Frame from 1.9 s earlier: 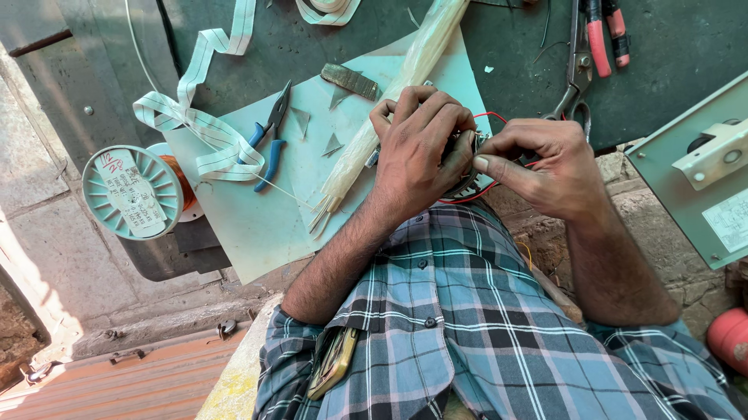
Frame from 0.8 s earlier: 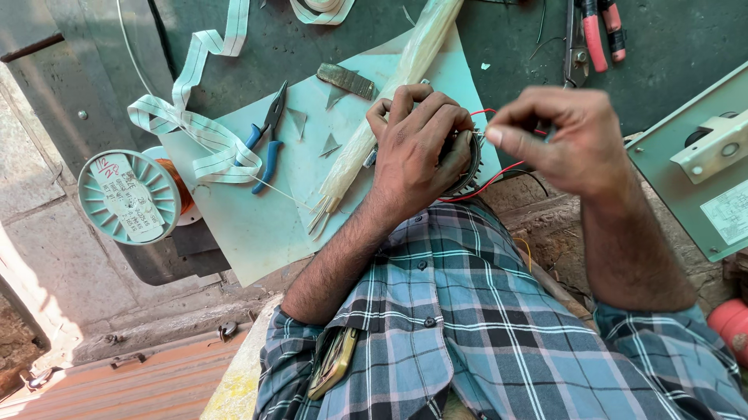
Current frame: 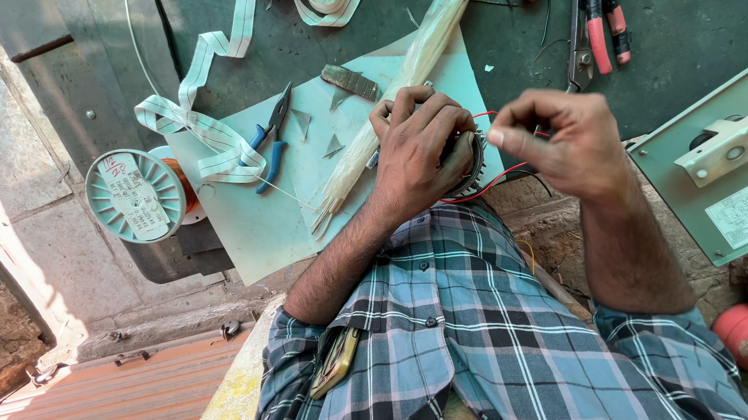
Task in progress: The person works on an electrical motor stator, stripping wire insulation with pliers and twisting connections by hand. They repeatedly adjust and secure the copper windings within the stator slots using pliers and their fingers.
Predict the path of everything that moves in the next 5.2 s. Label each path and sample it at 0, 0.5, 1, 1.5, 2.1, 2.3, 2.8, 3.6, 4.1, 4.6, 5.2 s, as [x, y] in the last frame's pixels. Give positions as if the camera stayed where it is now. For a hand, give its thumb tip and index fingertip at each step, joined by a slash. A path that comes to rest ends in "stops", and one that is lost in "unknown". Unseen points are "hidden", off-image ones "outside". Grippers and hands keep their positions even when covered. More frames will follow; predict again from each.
right hand: [497, 140]/[500, 130] [489, 126]/[494, 120] [493, 123]/[506, 118] [476, 161]/[482, 157] [488, 118]/[493, 113] [478, 143]/[481, 132] [496, 147]/[497, 135] [493, 148]/[496, 142] [477, 142]/[482, 134] [498, 132]/[500, 126] [482, 158]/[486, 153]

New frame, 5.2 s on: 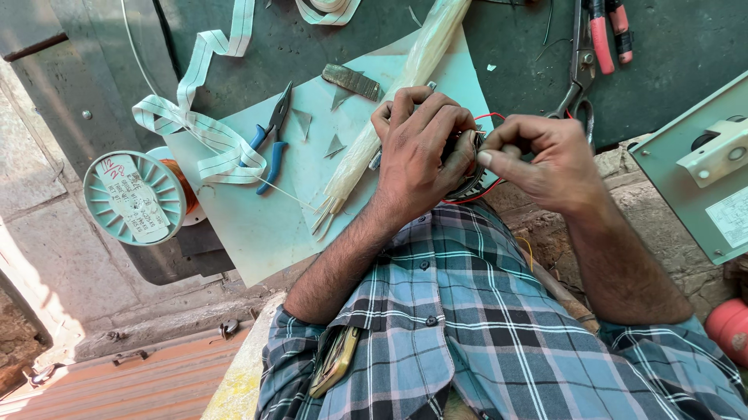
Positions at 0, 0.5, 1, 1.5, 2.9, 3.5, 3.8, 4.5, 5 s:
right hand: [484, 160]/[488, 155] [481, 132]/[486, 123] [498, 130]/[501, 124] [491, 153]/[494, 148] [486, 125]/[490, 118] [498, 142]/[502, 136] [482, 140]/[487, 131] [486, 138]/[490, 127] [498, 142]/[500, 136]

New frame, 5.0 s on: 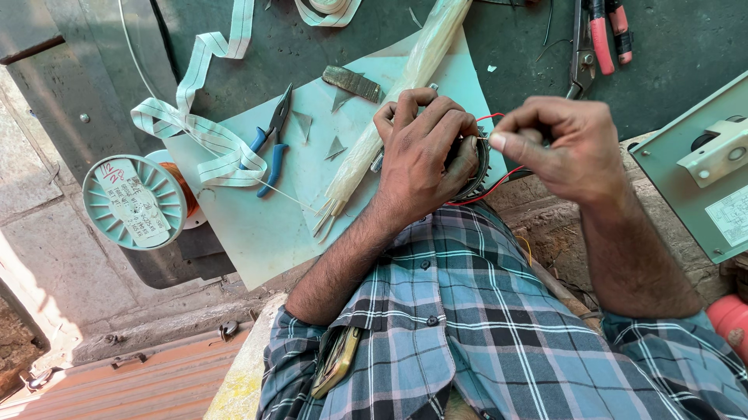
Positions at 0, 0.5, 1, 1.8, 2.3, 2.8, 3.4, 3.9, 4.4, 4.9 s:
red and black handled pliers: [607, 20] [607, 20] [609, 68] [613, 162] [461, 166] [439, 143] [446, 135] [438, 140] [468, 172] [457, 142]
motor stator with copper windings: [467, 165] [461, 162] [413, 154] [413, 154] [391, 173] [389, 182] stops
left hand: [471, 146]/[470, 132] [472, 143]/[469, 131] [394, 147]/[380, 120] [305, 197]/[280, 180] [397, 155]/[398, 141] [389, 147]/[386, 140] stops
right hand: [499, 141]/[502, 135] [528, 118]/[532, 114] [577, 3]/outside [656, 140]/[632, 121] [483, 152]/[482, 102] [463, 137]/[462, 87] [476, 134]/[472, 90] [459, 131]/[457, 84] [473, 170]/[464, 181] [481, 147]/[462, 101]

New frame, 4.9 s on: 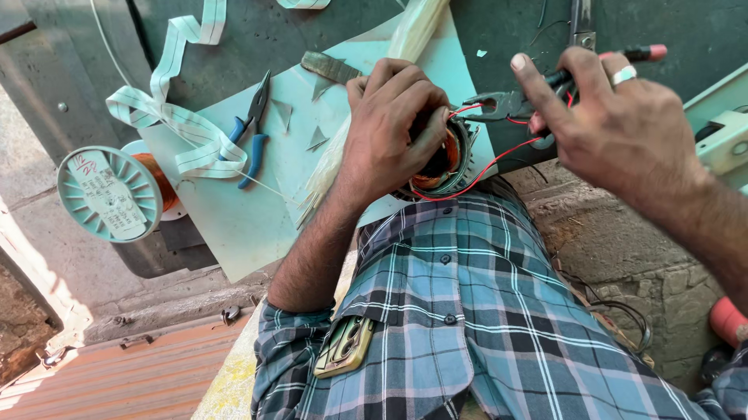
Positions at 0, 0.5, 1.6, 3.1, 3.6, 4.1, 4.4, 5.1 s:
red and black handled pliers: [532, 103] [525, 109] [537, 113] [533, 127] [517, 122] [545, 115] [525, 118] [534, 157]
left hand: [446, 115]/[441, 108] [444, 111]/[437, 107] [451, 121]/[449, 110] [445, 126]/[448, 116] [448, 125]/[448, 115] [450, 131]/[451, 116] [454, 124]/[451, 113] [455, 130]/[454, 115]
right hand: [539, 114]/[523, 61] [519, 119]/[513, 57] [557, 121]/[527, 73] [543, 149]/[525, 97] [534, 138]/[537, 87] [550, 156]/[526, 122] [529, 130]/[516, 76] [549, 174]/[534, 177]

